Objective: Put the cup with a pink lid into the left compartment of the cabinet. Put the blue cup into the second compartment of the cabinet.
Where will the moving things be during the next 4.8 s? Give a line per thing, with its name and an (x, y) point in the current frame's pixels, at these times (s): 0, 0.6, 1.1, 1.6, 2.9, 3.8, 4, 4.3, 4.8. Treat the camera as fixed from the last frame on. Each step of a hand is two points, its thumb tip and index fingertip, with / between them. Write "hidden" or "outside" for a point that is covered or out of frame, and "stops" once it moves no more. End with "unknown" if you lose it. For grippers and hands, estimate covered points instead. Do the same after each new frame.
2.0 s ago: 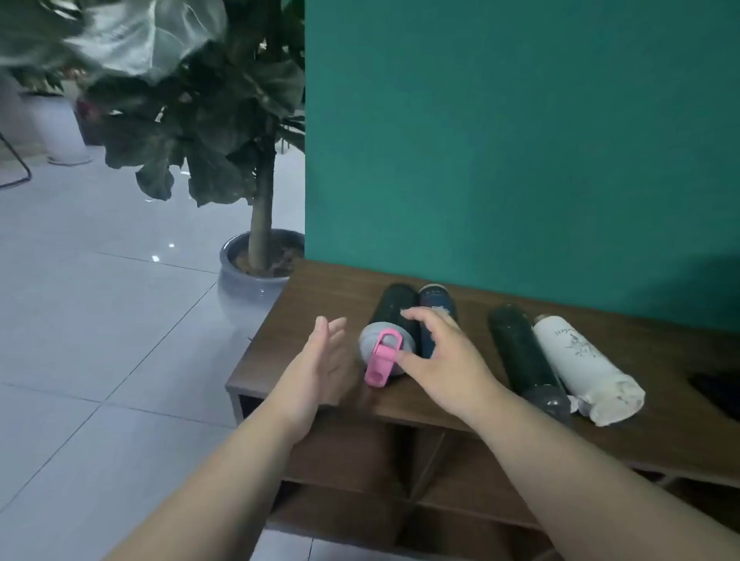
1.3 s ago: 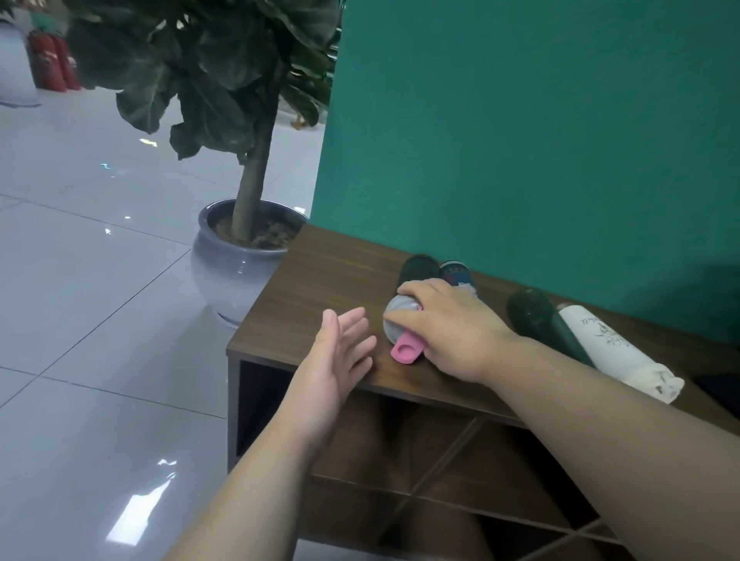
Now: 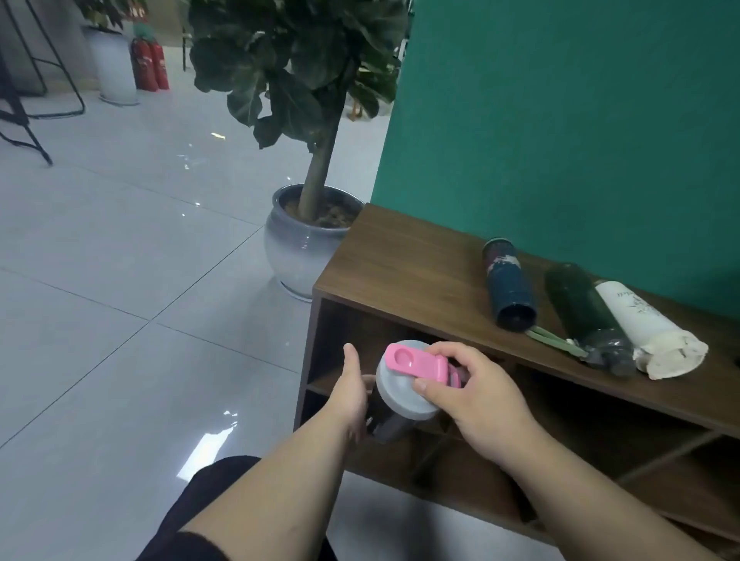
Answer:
dark shaker cup with grey and pink lid: (407, 391) (374, 364) (361, 349) (352, 340) stops
blue patterned thermos cup: (509, 285) (509, 285) (509, 285) (509, 285) (509, 285) (521, 292) (525, 379) (470, 417) (435, 383)
left hand: (350, 337)/(402, 381) (311, 349)/(354, 360) (308, 344)/(342, 346) (306, 335)/(334, 339) (422, 323)/(473, 333) (403, 328)/(440, 326) (386, 348)/(437, 352) (394, 378)/(428, 401) (377, 362)/(411, 377)
right hand: (413, 385)/(423, 356) (376, 355)/(386, 338) (361, 338)/(375, 330) (357, 322)/(369, 336) (523, 317)/(542, 292) (542, 323)/(568, 283) (562, 403)/(580, 361) (490, 422)/(510, 390) (437, 375)/(466, 357)

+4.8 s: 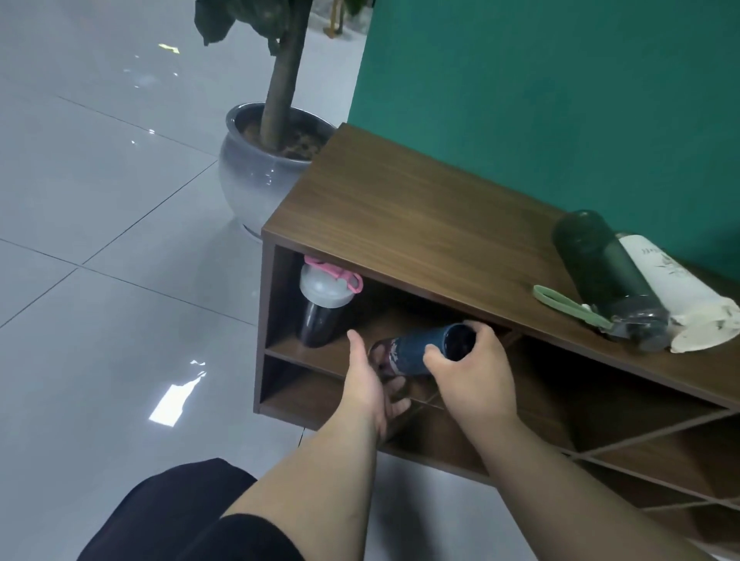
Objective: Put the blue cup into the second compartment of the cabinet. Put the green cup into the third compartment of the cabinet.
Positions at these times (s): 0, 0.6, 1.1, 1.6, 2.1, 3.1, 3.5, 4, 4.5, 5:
blue patterned thermos cup: (421, 350) (415, 336) (412, 333) (421, 324) (422, 336) stops
translucent green bottle with strap: (609, 278) (609, 278) (609, 278) (609, 278) (609, 278) (609, 278) (607, 273) (717, 384) (571, 435) (533, 393)
left hand: (351, 327)/(392, 342) (360, 323)/(406, 336) (363, 320)/(406, 331) (367, 313)/(405, 324) (410, 358)/(445, 391) (531, 325)/(561, 351) (534, 326)/(570, 354) (511, 331)/(550, 366) (511, 385)/(511, 424) (494, 362)/(512, 390)
right hand: (427, 346)/(461, 323) (419, 314)/(437, 340) (420, 307)/(430, 329) (417, 324)/(443, 322) (483, 427)/(481, 399) (607, 341)/(659, 300) (596, 326)/(636, 291) outside (610, 436)/(660, 383) (548, 383)/(581, 363)

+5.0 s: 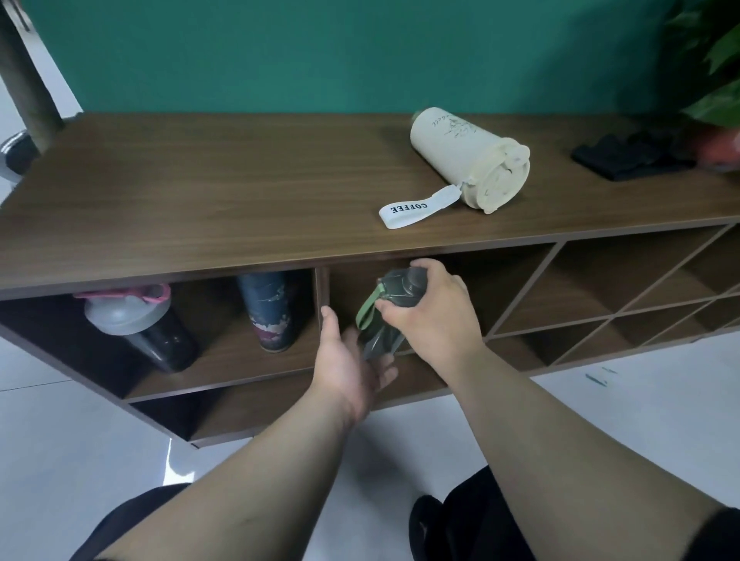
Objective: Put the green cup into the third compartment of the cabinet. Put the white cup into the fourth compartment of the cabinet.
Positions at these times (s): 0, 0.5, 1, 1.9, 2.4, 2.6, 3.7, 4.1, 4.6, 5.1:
translucent green bottle with strap: (390, 312) (379, 296) (372, 302) (369, 297) (383, 296) stops
white coffee cup with strap: (471, 157) (471, 157) (471, 157) (471, 157) (471, 157) (471, 157) (518, 178) (562, 275) (474, 311) (455, 285)
left hand: (331, 304)/(378, 317) (351, 393)/(369, 335) (341, 298)/(365, 306) (340, 284)/(365, 294) (355, 314)/(375, 331) (368, 299)/(399, 314) (395, 183)/(411, 186) (440, 305)/(463, 297) (419, 305)/(448, 325) (418, 279)/(441, 299)
right hand: (378, 301)/(411, 264) (366, 285)/(397, 269) (360, 269)/(379, 255) (368, 272)/(376, 265) (408, 305)/(409, 288) (465, 254)/(450, 257) (537, 187)/(608, 130) (575, 284)/(619, 220) (482, 303)/(497, 273) (455, 276)/(470, 263)

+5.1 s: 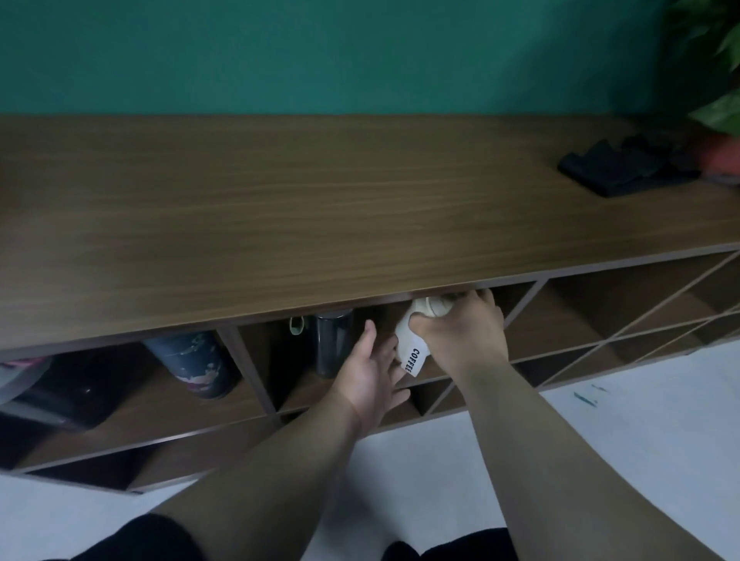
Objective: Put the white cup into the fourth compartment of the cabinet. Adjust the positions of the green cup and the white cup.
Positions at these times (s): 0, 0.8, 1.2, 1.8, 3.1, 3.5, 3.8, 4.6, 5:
left hand: (374, 317)/(407, 335) (375, 304)/(398, 310) (403, 298)/(403, 298) (403, 299)/(427, 297) (421, 346)/(429, 302) (413, 377)/(408, 340) (327, 378)/(312, 346) (338, 358)/(310, 325) (339, 375)/(317, 333)
right hand: (416, 318)/(436, 299) (423, 323)/(436, 283) (452, 333)/(450, 293) (448, 335)/(437, 281) (444, 337)/(438, 288) (426, 360)/(431, 355) (350, 344)/(372, 305) (301, 324)/(336, 310) (313, 322)/(335, 312)

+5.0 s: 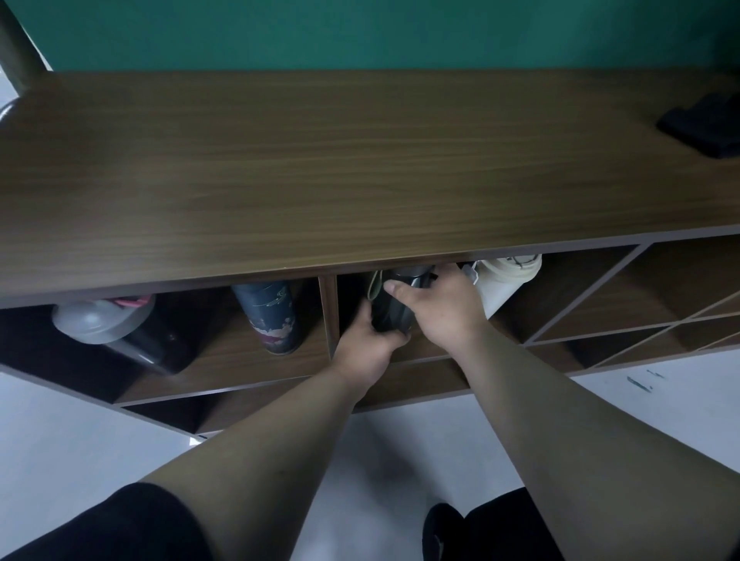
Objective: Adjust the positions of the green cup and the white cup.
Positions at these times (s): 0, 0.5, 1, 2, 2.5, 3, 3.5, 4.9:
left hand: (409, 336)/(384, 295) (402, 341)/(390, 306) (405, 338)/(371, 286) (409, 341)/(373, 283) (412, 344)/(372, 289) (416, 352)/(374, 295) (414, 354)/(374, 296) (515, 337)/(499, 262)
right hand: (389, 281)/(407, 274) (385, 284)/(402, 281) (394, 293)/(408, 274) (408, 312)/(405, 275) (417, 322)/(400, 277) (414, 328)/(402, 273) (414, 329)/(402, 272) (522, 297)/(517, 249)

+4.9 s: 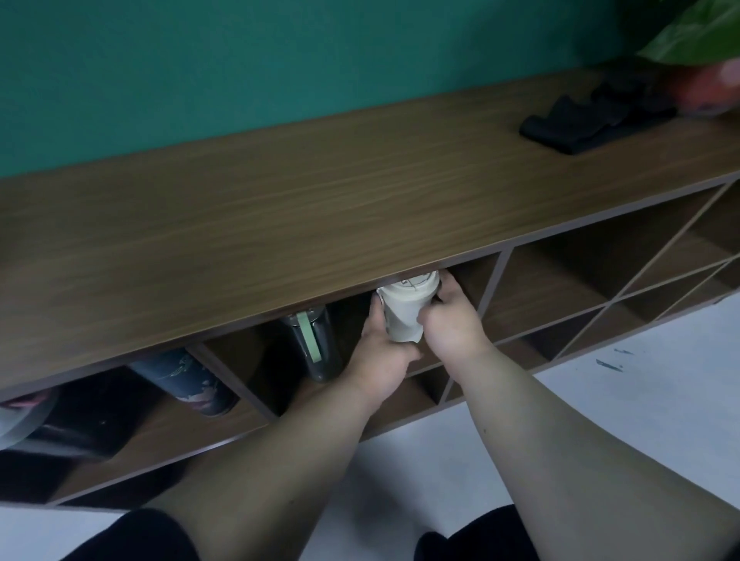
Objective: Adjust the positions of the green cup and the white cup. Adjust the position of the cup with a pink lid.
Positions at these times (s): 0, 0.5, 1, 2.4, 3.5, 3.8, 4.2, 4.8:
dark shaker cup with grey and pink lid: (52, 426) (52, 426) (52, 426) (90, 401) (101, 406) stops
left hand: (422, 357)/(400, 286) (422, 358)/(397, 288) (334, 483)/(332, 436) outside (0, 488)/outside outside outside (10, 480)/outside
right hand: (425, 316)/(416, 270) (426, 319)/(428, 272) (357, 417)/(356, 401) (48, 424)/(19, 441) (23, 478)/(7, 394) outside outside outside

